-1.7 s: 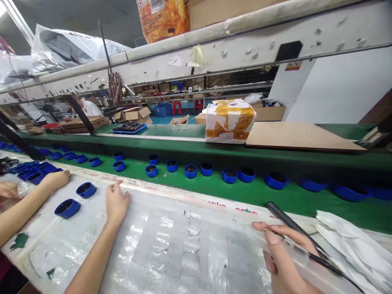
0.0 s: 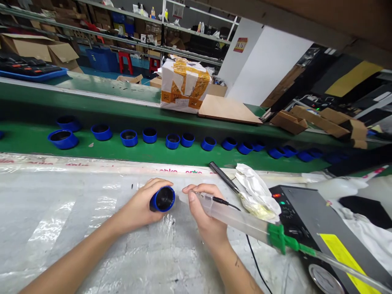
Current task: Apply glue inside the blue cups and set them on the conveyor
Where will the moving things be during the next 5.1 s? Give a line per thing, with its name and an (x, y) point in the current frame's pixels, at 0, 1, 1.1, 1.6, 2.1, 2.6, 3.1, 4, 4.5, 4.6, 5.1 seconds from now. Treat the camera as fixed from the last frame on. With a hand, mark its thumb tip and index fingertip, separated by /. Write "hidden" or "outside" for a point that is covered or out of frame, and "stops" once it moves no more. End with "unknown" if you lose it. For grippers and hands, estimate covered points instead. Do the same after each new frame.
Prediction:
glue syringe with green cap: (239, 220) (238, 218) (237, 218) (233, 218) (229, 216) (224, 216) (221, 218) (225, 212) (230, 207) (230, 206) (249, 209)
blue cup: (163, 199) (164, 199) (164, 198) (164, 198) (163, 199) (164, 200) (164, 199) (167, 201) (167, 200) (167, 199) (114, 156)
left hand: (162, 208)/(174, 187) (163, 207)/(173, 189) (164, 206)/(173, 188) (165, 207)/(172, 188) (162, 209)/(172, 189) (163, 207)/(172, 189) (164, 206)/(172, 189) (164, 207)/(172, 187) (164, 207)/(171, 186) (163, 207)/(171, 186) (122, 162)/(112, 148)
right hand: (190, 193)/(192, 192) (188, 195)/(191, 195) (188, 196)/(191, 197) (182, 201)/(184, 203) (179, 203)/(181, 204) (173, 204)/(176, 202) (170, 202)/(175, 198) (176, 190)/(181, 187) (184, 185)/(189, 185) (185, 185)/(190, 185) (205, 183)/(206, 184)

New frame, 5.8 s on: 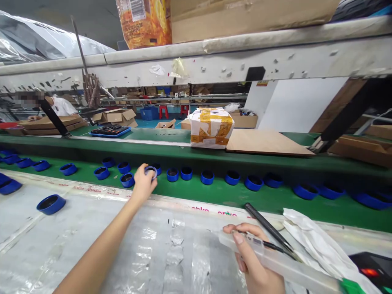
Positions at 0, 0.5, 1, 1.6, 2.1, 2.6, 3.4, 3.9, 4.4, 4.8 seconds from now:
glue syringe with green cap: (291, 268) (280, 270) (282, 273) (284, 272) (283, 272) (279, 271) (270, 268) (266, 264) stops
blue cup: (151, 173) (205, 239) (207, 239) (210, 240) (209, 239) (209, 239) (206, 239) (207, 241) (208, 240) (210, 241)
left hand: (155, 179)/(156, 179) (207, 259)/(209, 230) (207, 258)/(208, 230) (202, 256)/(207, 230) (201, 255)/(207, 229) (204, 256)/(208, 232) stops
right hand: (235, 229)/(236, 230) (226, 232)/(230, 233) (224, 233)/(229, 233) (225, 234)/(229, 235) (225, 237)/(228, 241) (223, 242)/(226, 245) (217, 248)/(220, 250) (212, 243)/(216, 245) (210, 238)/(215, 238) (211, 234)/(216, 235)

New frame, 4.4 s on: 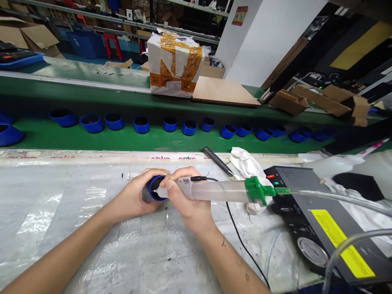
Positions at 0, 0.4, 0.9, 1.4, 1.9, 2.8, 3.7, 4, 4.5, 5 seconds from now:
glue syringe with green cap: (216, 191) (217, 190) (223, 187) (231, 186) (243, 188) (244, 191) (225, 191) (228, 191) (226, 196) (224, 196)
blue cup: (156, 188) (159, 188) (160, 189) (162, 190) (89, 135) outside stops
blue cup: (92, 123) (92, 123) (92, 123) (92, 123) (92, 123) (158, 171) (159, 180) stops
left hand: (161, 199)/(169, 178) (163, 199)/(169, 177) (163, 200)/(168, 176) (161, 199)/(168, 176) (112, 146)/(99, 135) (160, 178)/(166, 162) (167, 187)/(169, 167) stops
right hand: (166, 183)/(170, 182) (167, 179)/(172, 179) (174, 173)/(179, 174) (183, 170)/(185, 172) (196, 166)/(200, 167) (198, 170)/(201, 171) (186, 168)/(190, 170) (188, 171)/(190, 171) (185, 176)/(187, 175) (183, 179)/(184, 179)

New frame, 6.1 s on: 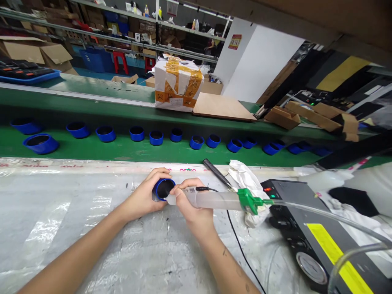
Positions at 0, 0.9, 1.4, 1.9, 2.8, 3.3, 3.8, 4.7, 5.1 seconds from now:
glue syringe with green cap: (214, 200) (211, 199) (213, 198) (221, 198) (246, 206) (227, 196) (226, 197) (237, 201) (235, 200)
blue cup: (164, 190) (170, 189) (172, 190) (175, 186) (141, 153) (87, 136) (66, 138) stops
blue cup: (105, 133) (105, 133) (105, 133) (105, 133) (105, 133) (105, 133) (132, 152) (173, 179) (173, 180)
left hand: (163, 200)/(172, 181) (169, 198)/(172, 178) (169, 197)/(172, 178) (168, 197)/(172, 177) (152, 173)/(149, 154) (107, 148)/(96, 137) unknown
right hand: (177, 190)/(180, 190) (173, 185)/(177, 184) (176, 180)/(180, 179) (182, 177)/(187, 176) (203, 179)/(207, 176) (199, 177)/(202, 177) (190, 176)/(193, 177) (198, 181)/(199, 179) (198, 178)/(199, 177)

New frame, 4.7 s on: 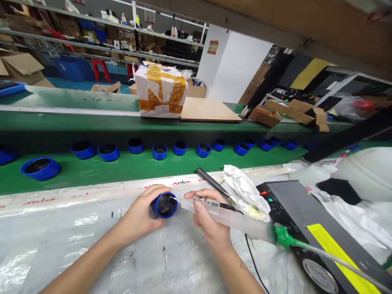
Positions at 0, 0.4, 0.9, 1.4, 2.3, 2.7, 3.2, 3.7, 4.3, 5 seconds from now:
glue syringe with green cap: (238, 220) (235, 219) (237, 225) (239, 228) (238, 227) (236, 230) (230, 232) (228, 232) (226, 228) (226, 228)
blue cup: (164, 205) (165, 206) (166, 206) (166, 206) (166, 208) (166, 209) (165, 210) (164, 211) (164, 212) (164, 214)
left hand: (161, 215)/(172, 193) (162, 215)/(173, 192) (162, 215)/(173, 192) (163, 214)/(173, 192) (165, 215)/(173, 192) (165, 215)/(173, 193) (164, 217)/(174, 194) (164, 217)/(175, 195) (167, 217)/(175, 196) (169, 217)/(176, 197)
right hand: (193, 201)/(194, 197) (193, 197)/(193, 195) (191, 200)/(192, 198) (191, 202)/(192, 201) (189, 208)/(187, 212) (184, 212)/(184, 216) (178, 214)/(178, 219) (174, 214)/(174, 216) (172, 207)/(173, 208) (173, 207)/(173, 208)

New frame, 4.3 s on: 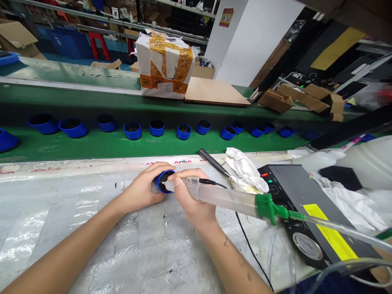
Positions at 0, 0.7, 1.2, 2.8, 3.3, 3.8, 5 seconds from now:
glue syringe with green cap: (225, 198) (225, 197) (229, 196) (247, 198) (239, 190) hidden (236, 201)
blue cup: (165, 181) (165, 182) (168, 182) (63, 132) (4, 141) stops
blue cup: (73, 127) (73, 127) (73, 127) (73, 127) (0, 112) (158, 180) (165, 181)
left hand: (168, 190)/(176, 171) (169, 190)/(177, 172) (165, 189)/(177, 173) (94, 145)/(78, 136) (56, 127)/(46, 128) (158, 188)/(163, 171) (159, 192)/(170, 172)
right hand: (173, 178)/(174, 179) (174, 178)/(174, 178) (178, 173)/(178, 175) (203, 168)/(203, 166) (201, 165)/(200, 167) unknown

